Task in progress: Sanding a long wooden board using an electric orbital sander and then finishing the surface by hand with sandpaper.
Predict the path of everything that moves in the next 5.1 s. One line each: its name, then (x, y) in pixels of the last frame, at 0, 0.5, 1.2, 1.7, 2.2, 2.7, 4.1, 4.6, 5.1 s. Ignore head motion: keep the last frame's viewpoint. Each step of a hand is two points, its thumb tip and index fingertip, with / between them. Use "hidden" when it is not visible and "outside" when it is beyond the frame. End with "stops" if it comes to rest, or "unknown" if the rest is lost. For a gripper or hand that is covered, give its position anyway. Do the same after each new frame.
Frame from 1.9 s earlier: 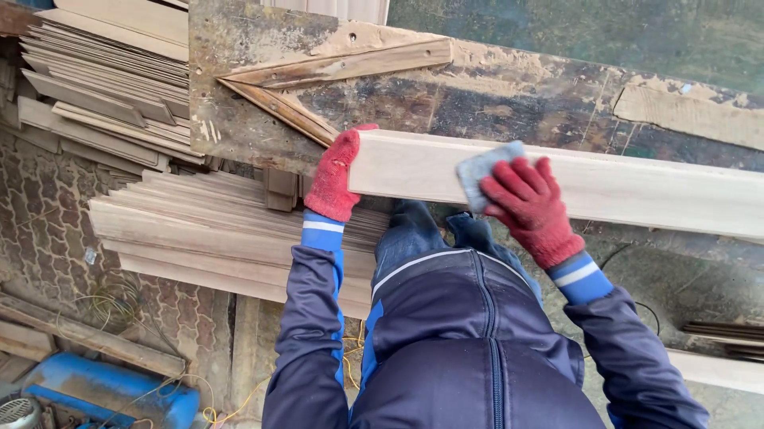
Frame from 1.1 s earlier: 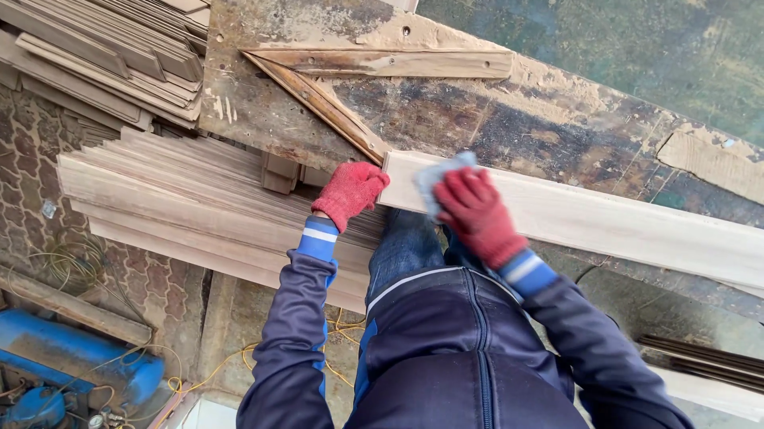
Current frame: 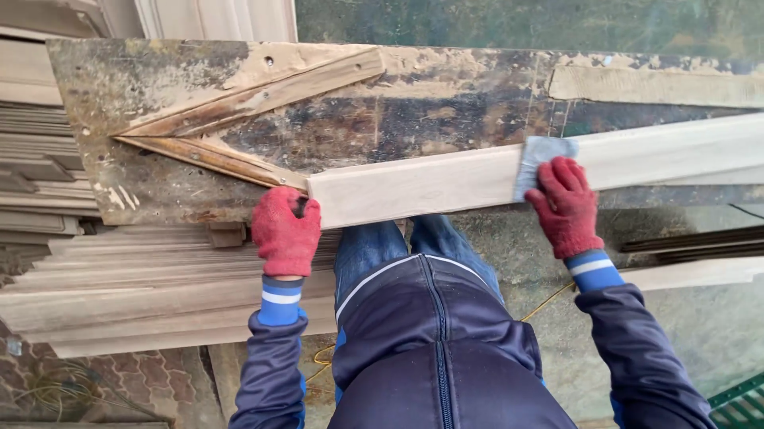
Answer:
long pale wooden board: (609, 160) (626, 156) (598, 159) (575, 169) (576, 160) (564, 156) (567, 144) (577, 142) (573, 138)
gray-blue sandpaper piece: (544, 168) (489, 169) (511, 173) (516, 181) (466, 178) (440, 178) (646, 138) (623, 138) (694, 122)
left hand: (313, 203)/(302, 193) (392, 138)/(353, 118) (358, 157)/(326, 138) (355, 153)/(326, 129) (348, 155)/(326, 127) (342, 153)/(321, 122) (551, 100)/(526, 78) (558, 99)/(544, 74) (560, 94)/(551, 69)
right hand: (518, 194)/(532, 169) (486, 201)/(484, 165) (504, 204)/(497, 174) (505, 208)/(500, 180) (468, 210)/(460, 178) (450, 207)/(442, 176) (634, 162)/(639, 131) (620, 166)/(620, 131) (674, 156)/(683, 120)

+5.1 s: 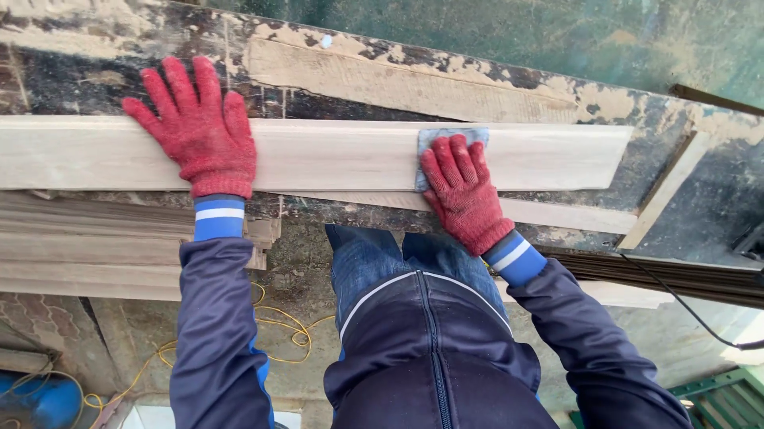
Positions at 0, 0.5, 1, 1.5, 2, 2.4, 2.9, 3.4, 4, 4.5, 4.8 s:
long pale wooden board: (275, 155) (278, 148) (284, 159) (274, 143) (339, 125) (325, 90) outside outside (352, 71) (399, 88) (399, 88)
gray-blue sandpaper piece: (451, 156) (478, 149) (536, 147) (649, 152) (664, 192) (603, 283) (617, 284) (625, 300) (603, 293) (559, 272) (344, 180)
left hand: (241, 95)/(208, 60) (233, 91)/(201, 58) (233, 98)/(207, 65) (274, 120)/(224, 64) (280, 164)/(258, 124) (295, 147)/(287, 125) (122, 33)/(73, 45) (236, 179)/(216, 132) (380, 130)/(380, 135) (311, 211)/(319, 236) (69, 207)/(89, 208)
right hand: (431, 196)/(428, 152) (452, 188)/(454, 140) (488, 189)/(486, 148) (601, 177)/(643, 140) (662, 209)/(669, 197) (604, 292)/(615, 290) (615, 299)/(627, 293) (623, 313)/(634, 311) (609, 305)/(618, 298) (569, 278)/(583, 263) (313, 217)/(333, 166)

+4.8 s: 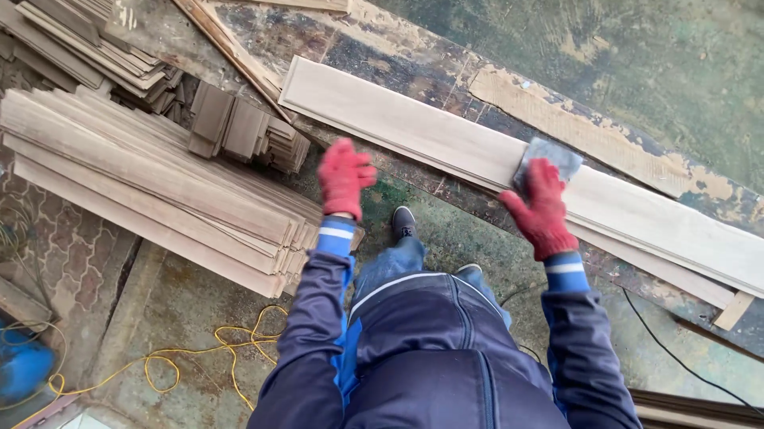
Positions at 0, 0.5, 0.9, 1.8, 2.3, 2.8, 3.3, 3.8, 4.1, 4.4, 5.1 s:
long pale wooden board: (525, 167) (525, 167) (515, 175) (540, 176) (541, 176) (536, 181) (531, 175) (532, 191) (526, 194) (526, 184) (526, 190)
gray-blue sandpaper piece: (548, 168) (524, 131) (502, 119) (340, 65) (367, 67) (446, 94) (485, 95) (469, 103) (545, 129) (556, 129) (561, 138)
left hand: (343, 140)/(345, 148) (293, 80)/(272, 72) (309, 87)/(289, 83) (318, 70)/(308, 75) (320, 71)/(311, 76) (319, 74)/(310, 77) (316, 75)/(305, 73) (447, 70)/(438, 42) stops
right hand: (510, 192)/(536, 161) (505, 154)/(509, 128) (483, 144)/(483, 117) (324, 89)/(329, 67) (344, 89)/(354, 73) (419, 114)/(431, 98) (457, 117)/(465, 99) (448, 124)/(454, 107) (516, 143)/(522, 125) (486, 132)/(488, 112) (545, 149)/(547, 125)

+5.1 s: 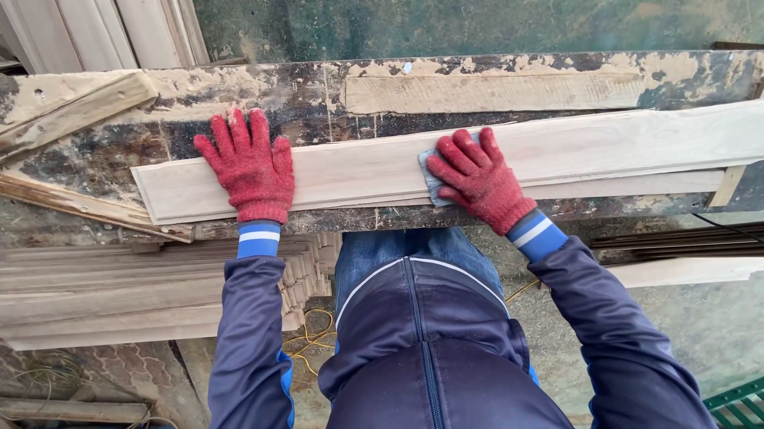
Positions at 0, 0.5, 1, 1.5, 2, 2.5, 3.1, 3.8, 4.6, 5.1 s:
long pale wooden board: (460, 162) (461, 156) (476, 157) (468, 164) (467, 163) (468, 155) (465, 149) (453, 154) (450, 156) (424, 163)
gray-blue sandpaper piece: (449, 173) (481, 158) (553, 160) (685, 152) (748, 143) (746, 134) (513, 161) (632, 134) (660, 115) (741, 103)
left hand: (284, 138)/(258, 110) (288, 139)/(261, 109) (439, 116)/(400, 83) (456, 122)/(424, 90) (452, 120)/(422, 88) (444, 116)/(400, 95) (412, 130)/(386, 99) (413, 133)/(380, 104) (410, 133)/(381, 112) (400, 141)/(377, 115)
right hand: (435, 196)/(429, 159) (463, 185)/(459, 143) (529, 176)/(529, 140) (647, 169)/(655, 135) (710, 154)/(734, 123) (727, 152)/(752, 129) (521, 193)/(519, 157) (606, 157)/(632, 127) (622, 128)/(652, 105) (686, 120)/(708, 97)

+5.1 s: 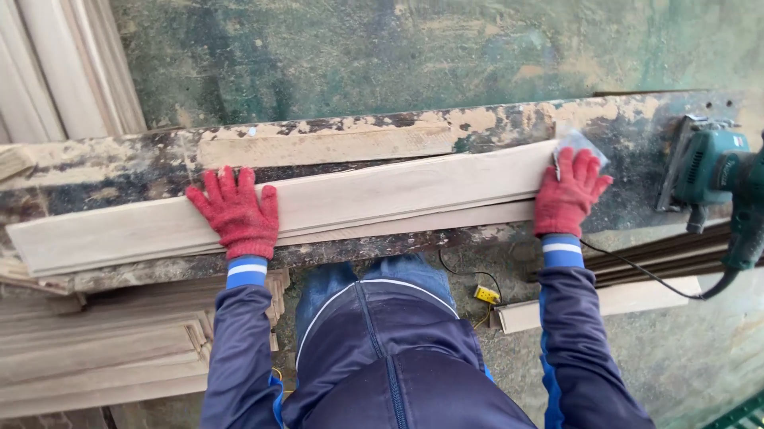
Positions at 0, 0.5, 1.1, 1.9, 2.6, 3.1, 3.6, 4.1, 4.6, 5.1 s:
long pale wooden board: (298, 206) (319, 203) (235, 226) (48, 250) (61, 248) (90, 243) (110, 245) (142, 232) (157, 230) (148, 228)
gray-blue sandpaper piece: (579, 155) (362, 196) (295, 222) (92, 213) outside (77, 215) (102, 221) (30, 242) (63, 239) (50, 240)
left hand: (274, 187)/(247, 166) (271, 205)/(233, 190) (1, 258)/outside outside outside outside (3, 248)/outside (11, 246)/outside (15, 243)/outside (10, 247)/outside
right hand: (539, 169)/(556, 149) (361, 233)/(346, 205) (302, 252)/(275, 227) (106, 237)/(79, 221) outside (70, 243)/(69, 220) (103, 250)/(90, 224) (36, 276)/(19, 250) (67, 269)/(44, 246) (62, 273)/(26, 250)

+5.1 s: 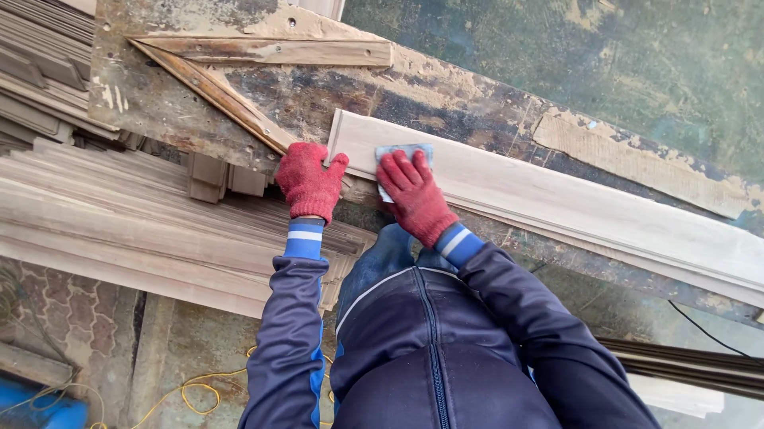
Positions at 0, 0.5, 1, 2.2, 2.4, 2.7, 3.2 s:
long pale wooden board: (561, 203) (567, 210) (573, 217) (636, 219) (632, 219) (625, 223) (647, 219)
gray-blue sandpaper piece: (403, 170) (412, 161) (608, 204) (665, 233) outside (686, 246) outside
left hand: (348, 160)/(325, 157) (345, 171)/(328, 161) (324, 176)/(309, 164) (638, 204)/(639, 167) (632, 202)/(639, 168) (630, 203)/(638, 170) (640, 234)/(653, 182)
right hand: (386, 204)/(384, 173) (388, 194)/(390, 163) (563, 216)/(593, 186) (643, 262)/(663, 226) (728, 250)/(750, 231) (662, 263)/(684, 236) outside

